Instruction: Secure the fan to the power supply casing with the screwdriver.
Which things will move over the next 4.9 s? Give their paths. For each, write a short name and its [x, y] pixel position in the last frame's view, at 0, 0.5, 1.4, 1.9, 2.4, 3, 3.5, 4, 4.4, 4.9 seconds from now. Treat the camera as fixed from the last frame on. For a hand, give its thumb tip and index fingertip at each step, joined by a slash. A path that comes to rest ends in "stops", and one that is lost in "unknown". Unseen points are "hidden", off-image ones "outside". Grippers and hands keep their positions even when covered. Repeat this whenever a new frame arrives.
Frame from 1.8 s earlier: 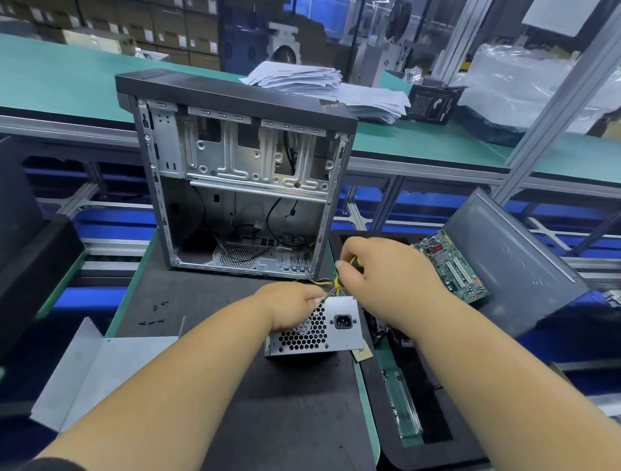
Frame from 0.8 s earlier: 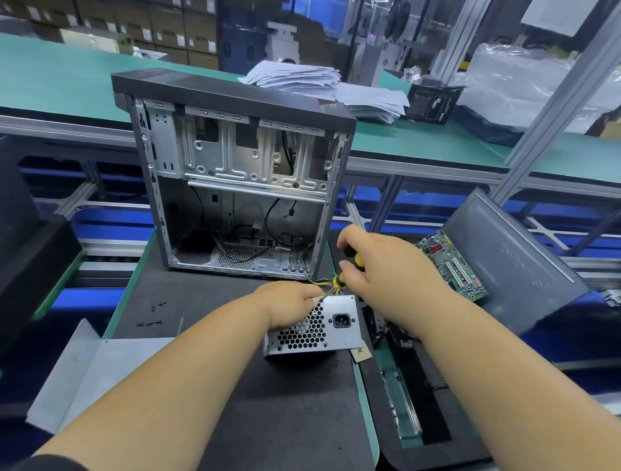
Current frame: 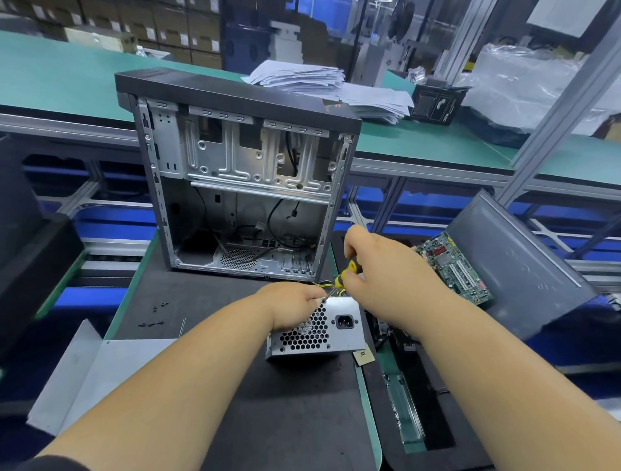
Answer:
yellow and black screwdriver: [341, 280] [339, 276] [357, 250] [251, 255] [161, 293] [161, 291] [210, 260] [329, 273] [396, 283] [399, 285]
grey power supply with fan grille: [316, 333] [317, 332] [313, 318] stops
small black screw: hidden hidden hidden hidden hidden [132, 311] [153, 283] [275, 289] [337, 297] [344, 301]
left hand: [317, 297]/[323, 299] [316, 296]/[317, 300] [313, 279]/[318, 276] [166, 269]/[176, 265] [56, 309]/[73, 305] [85, 310]/[95, 299] [165, 278]/[174, 282] [262, 287]/[269, 285] [313, 288]/[318, 287] [321, 295]/[324, 293]
right hand: [345, 266]/[352, 259] [335, 254]/[354, 252] [370, 243]/[383, 245] [263, 245]/[265, 248] [163, 284]/[166, 284] [167, 283]/[168, 283] [229, 247]/[227, 248] [347, 259]/[351, 266] [418, 269]/[423, 276] [420, 275]/[423, 276]

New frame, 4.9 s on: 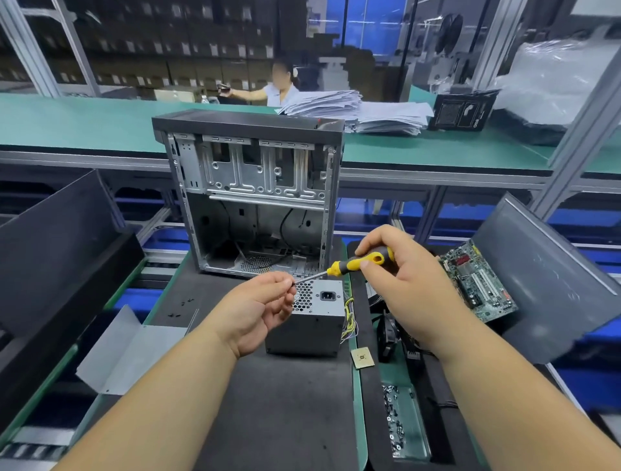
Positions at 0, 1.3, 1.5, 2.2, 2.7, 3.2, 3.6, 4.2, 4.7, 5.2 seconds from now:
yellow and black screwdriver: [341, 268] [326, 250] [326, 250] [322, 269] [314, 272] [309, 272] [309, 274] [308, 274] [309, 274] [313, 278]
small black screw: [294, 283] [283, 255] [283, 255] [292, 292] [290, 295] [298, 301] stops
left hand: [292, 284]/[294, 282] [268, 297]/[266, 303] [266, 297]/[266, 303] [275, 293]/[279, 278] [297, 314]/[312, 305] [311, 314]/[310, 306] stops
right hand: [363, 261]/[361, 260] [345, 238]/[343, 244] [345, 239]/[344, 245] [331, 254]/[332, 255] [318, 254]/[323, 256] [312, 258]/[312, 256] [302, 244]/[323, 250] [305, 249]/[306, 235] [302, 256]/[321, 248] [312, 251]/[316, 248]

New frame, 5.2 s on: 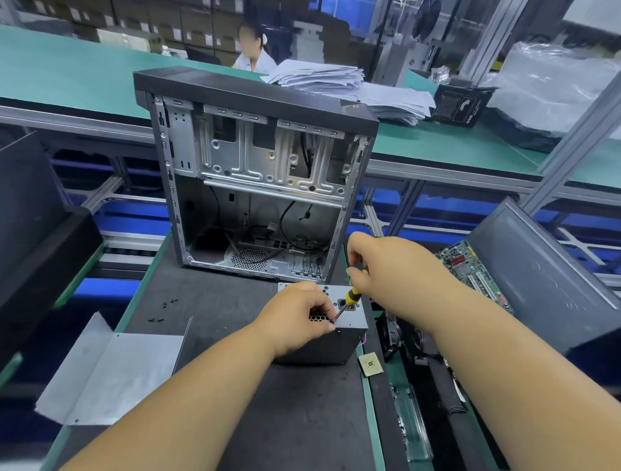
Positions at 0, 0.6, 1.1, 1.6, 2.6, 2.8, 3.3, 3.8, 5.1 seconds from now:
grey power supply with fan grille: [324, 330] [325, 331] [327, 330] [326, 331] [335, 333] [336, 333] [340, 334] [330, 329] [327, 327]
left hand: [333, 326]/[335, 319] [333, 327]/[334, 322] [335, 326]/[334, 321] [333, 327]/[333, 323] [332, 333]/[335, 324] [332, 332]/[332, 323] [331, 331]/[330, 323] [285, 300]/[280, 312] [286, 298]/[281, 306]
right hand: [350, 264]/[356, 260] [340, 268]/[375, 268] [341, 266]/[374, 267] [338, 266]/[361, 262] [354, 264]/[367, 266] [359, 271]/[361, 264] [346, 267]/[352, 263] [350, 264]/[361, 266] [345, 265]/[368, 263]

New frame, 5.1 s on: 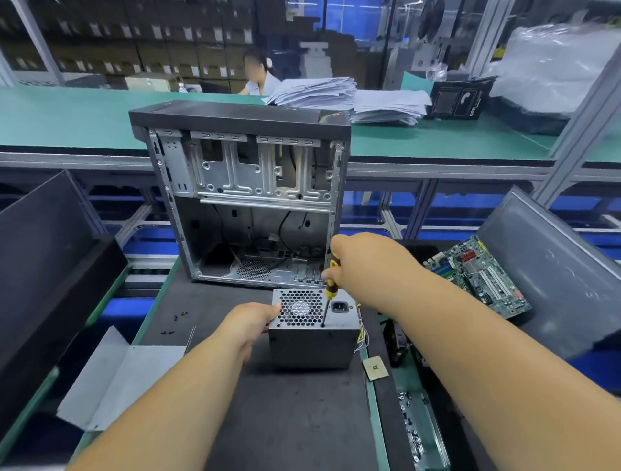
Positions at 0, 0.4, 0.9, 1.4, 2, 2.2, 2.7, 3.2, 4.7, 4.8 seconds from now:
yellow and black screwdriver: [331, 286] [327, 288] [326, 289] [242, 267] [158, 306] [155, 308] [156, 300] [193, 259] [363, 302] [356, 297]
small black screw: hidden hidden hidden hidden hidden hidden [137, 312] [154, 277] [306, 321] [301, 322]
left hand: [281, 303]/[279, 311] [280, 304]/[278, 312] [282, 303]/[282, 312] [193, 279]/[202, 278] [105, 303]/[113, 301] [106, 304]/[114, 303] [111, 310]/[121, 305] [160, 294]/[176, 290] [299, 321]/[302, 316] [296, 325]/[295, 315]
right hand: [323, 266]/[345, 262] [330, 265]/[336, 260] [319, 264]/[338, 264] [250, 262]/[249, 260] [160, 299]/[161, 297] [159, 301]/[160, 300] [160, 296]/[160, 294] [213, 251]/[202, 248] [389, 277]/[388, 288] [372, 276]/[381, 276]

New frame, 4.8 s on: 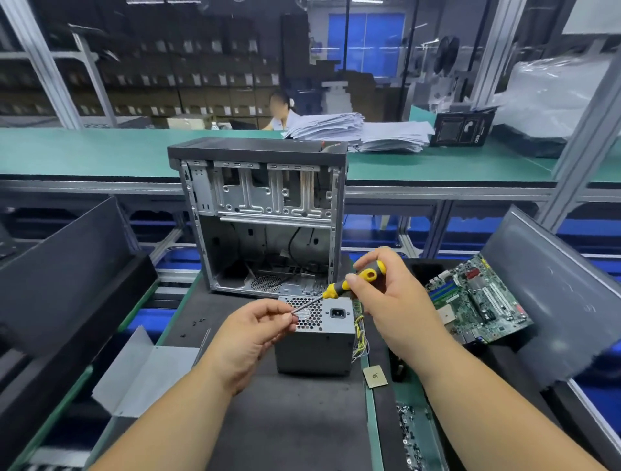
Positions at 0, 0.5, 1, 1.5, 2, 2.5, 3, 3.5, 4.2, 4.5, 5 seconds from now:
yellow and black screwdriver: [335, 289] [296, 288] [280, 290] [276, 290] [275, 292] [277, 290] [274, 291] [277, 292] [273, 290] stops
small black screw: [292, 313] [271, 316] [266, 320] [276, 325] stops
left hand: [291, 319]/[291, 311] [263, 328]/[270, 304] [272, 336]/[282, 319] [279, 330]/[281, 323] stops
right hand: [349, 272]/[355, 272] [302, 273]/[309, 267] [282, 277]/[289, 271] [279, 276]/[277, 272] [264, 267]/[290, 270] [268, 251]/[287, 260] [262, 253]/[284, 268] [266, 254]/[293, 269] [272, 267]/[281, 263] [269, 262]/[281, 271] [264, 268]/[269, 260]

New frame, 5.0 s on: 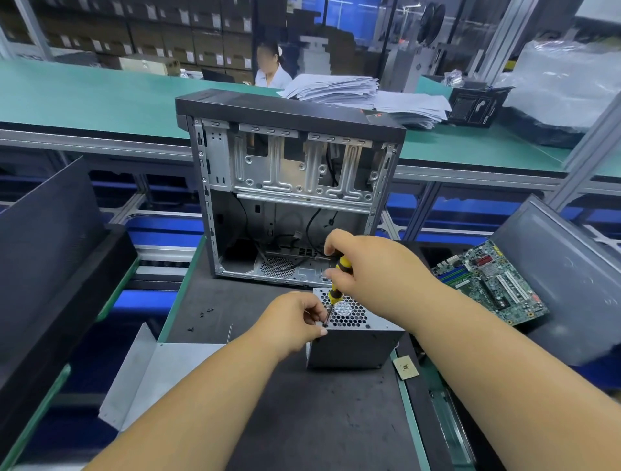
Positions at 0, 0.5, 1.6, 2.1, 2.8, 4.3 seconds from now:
yellow and black screwdriver: [336, 292] [336, 294] [334, 292] [353, 300] [240, 306] [180, 288]
left hand: [324, 330]/[325, 323] [324, 330]/[326, 324] [322, 331]/[323, 325] [316, 327]/[323, 314] [184, 344]/[189, 335] [139, 310]/[147, 302]
right hand: [327, 266]/[330, 256] [321, 268]/[343, 269] [322, 265]/[345, 265] [347, 288]/[355, 285] [249, 299]/[243, 294] [191, 280]/[184, 277]

